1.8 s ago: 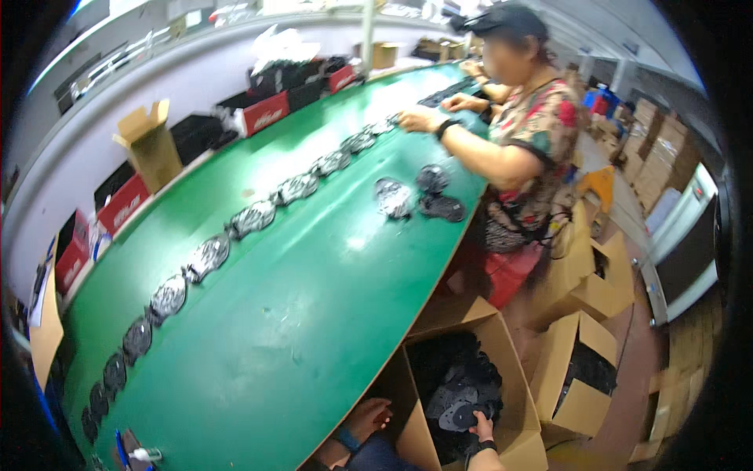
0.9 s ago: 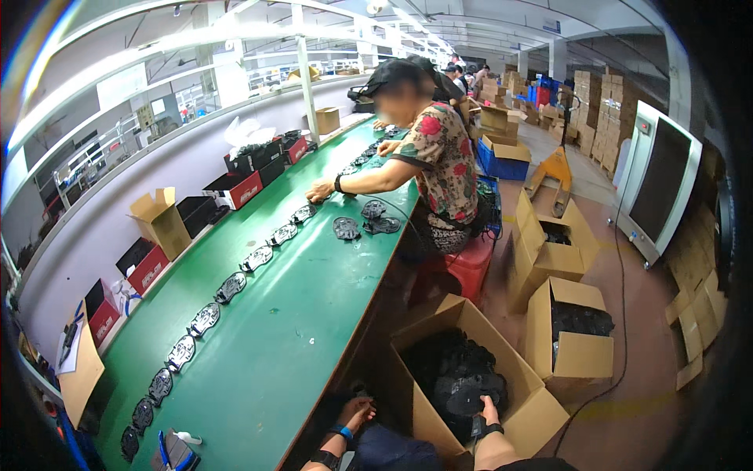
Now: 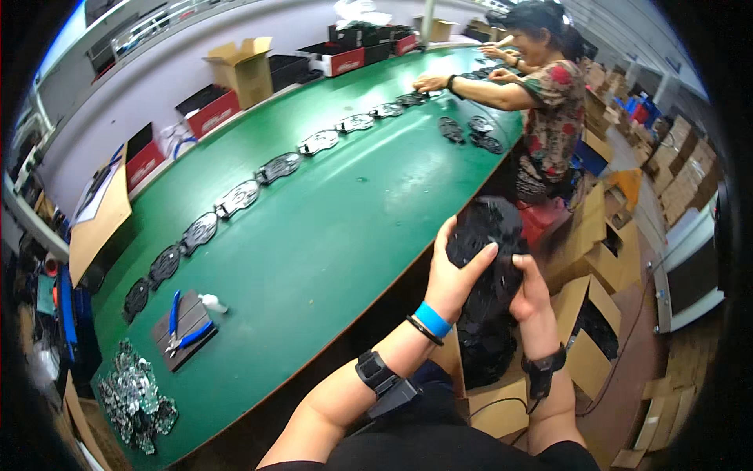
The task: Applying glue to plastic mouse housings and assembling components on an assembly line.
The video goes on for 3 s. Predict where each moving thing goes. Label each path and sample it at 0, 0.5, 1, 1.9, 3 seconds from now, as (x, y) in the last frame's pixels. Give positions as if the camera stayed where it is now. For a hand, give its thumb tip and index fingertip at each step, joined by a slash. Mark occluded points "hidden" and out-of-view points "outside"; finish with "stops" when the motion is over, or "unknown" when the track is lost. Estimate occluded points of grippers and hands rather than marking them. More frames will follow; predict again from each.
stack of black plastic mouse base plates: (486, 253) (326, 232) (310, 226) (304, 244) (312, 234)
left hand: (486, 250)/(457, 220) (313, 222)/(296, 211) (294, 219)/(277, 212) (291, 254)/(248, 252) (308, 248)/(287, 223)
right hand: (513, 257)/(494, 246) (344, 216)/(339, 218) (322, 224)/(331, 219) (314, 252)/(325, 232) (319, 258)/(325, 225)

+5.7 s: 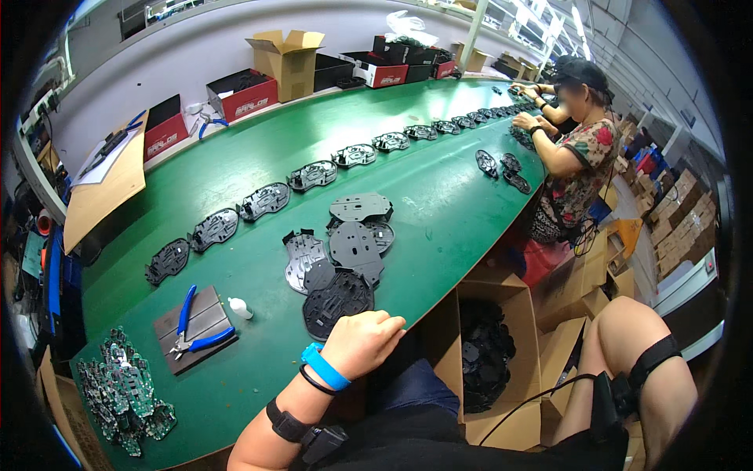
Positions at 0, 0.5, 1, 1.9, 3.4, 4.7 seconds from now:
left hand: (400, 334)/(399, 326) (400, 336)/(400, 327) (395, 354)/(398, 338) (449, 238)/(447, 232) (453, 198)/(452, 203) (358, 296)/(371, 295)

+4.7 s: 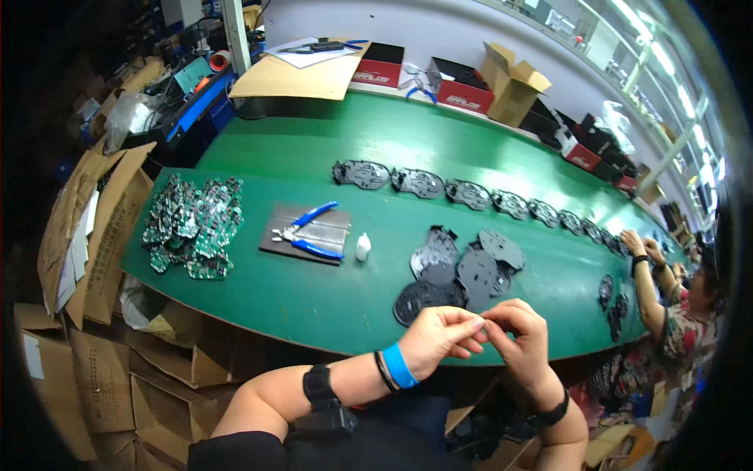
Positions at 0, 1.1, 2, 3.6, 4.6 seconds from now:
single black plastic mouse base plate: (361, 174) (361, 174) (352, 165) (479, 320) (479, 319)
left hand: (478, 319)/(484, 325) (387, 333)/(392, 335) (345, 151)/(325, 146) (492, 301)/(488, 279) (491, 299)/(488, 281)
right hand: (489, 323)/(489, 315) (509, 296)/(509, 289) (501, 307)/(500, 304) (497, 335)/(500, 331) (496, 335)/(498, 318)

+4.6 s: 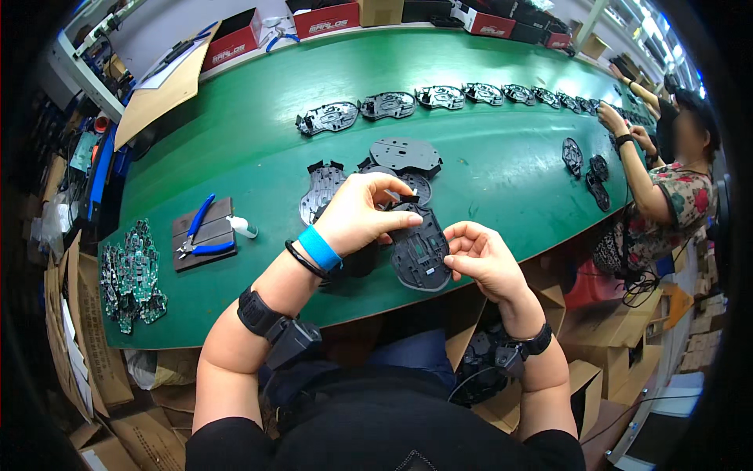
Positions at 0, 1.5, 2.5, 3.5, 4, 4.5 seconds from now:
single black plastic mouse base plate: (419, 247) (435, 228) (439, 227) (445, 215) (477, 225) (486, 228)
left hand: (418, 220)/(411, 198) (447, 269)/(444, 265) (445, 265)/(442, 262) (460, 257)/(462, 243) (482, 261)/(479, 259) (493, 259)/(484, 258)
right hand: (447, 259)/(444, 237) (460, 250)/(459, 232) (458, 250)/(459, 232) (465, 247)/(468, 228) (497, 248)/(499, 237) (499, 252)/(503, 243)

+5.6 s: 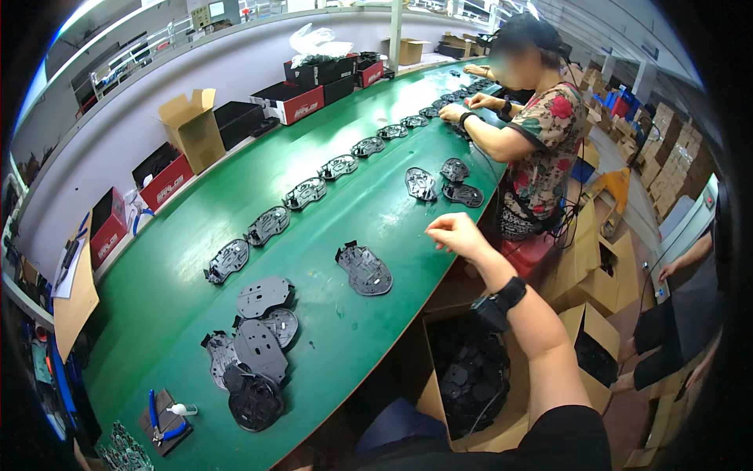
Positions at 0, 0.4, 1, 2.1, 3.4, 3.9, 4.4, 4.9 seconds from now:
stack of black plastic mouse base plates: (254, 350) (254, 350) (254, 350) (254, 350) (255, 344) (250, 341) (243, 347) (231, 358)
left hand: (317, 466)/(314, 457) outside/(299, 470) outside outside (291, 396)/(235, 356) (285, 382)/(227, 350) (290, 377)/(218, 346) (283, 384)/(203, 347)
right hand: (428, 232)/(428, 234) (446, 233)/(444, 234) (461, 276)/(456, 279) (446, 420)/(447, 424) (262, 283)/(289, 260) (265, 293)/(286, 295) (259, 321)/(272, 302) (245, 334)/(245, 326)

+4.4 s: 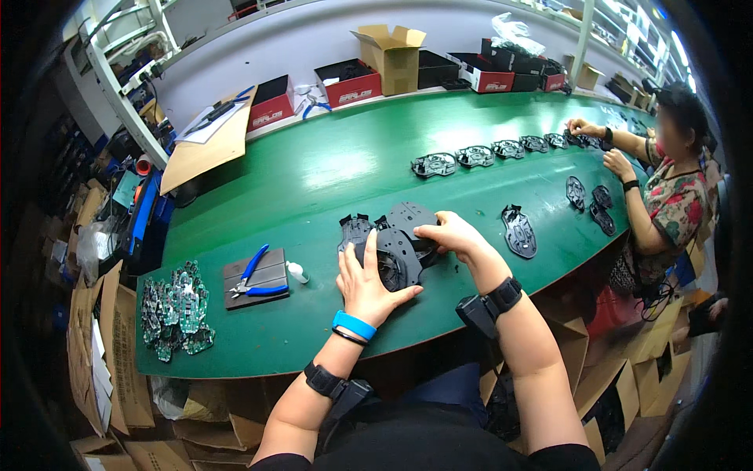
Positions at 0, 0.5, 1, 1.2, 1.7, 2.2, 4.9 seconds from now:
stack of black plastic mouse base plates: (391, 245) (383, 246) (385, 244) (453, 253) (529, 401) hidden hidden
left hand: (416, 291)/(370, 232) (410, 293)/(359, 225) (409, 305)/(364, 232) (464, 330)/(447, 240) (516, 428)/(539, 387) (573, 372)/(573, 367) unknown
right hand: (416, 231)/(428, 224) (406, 232)/(403, 228) (398, 247)/(386, 239) (472, 270)/(456, 258) (536, 410)/(527, 400) (486, 436)/(483, 433) (552, 187)/(548, 193)

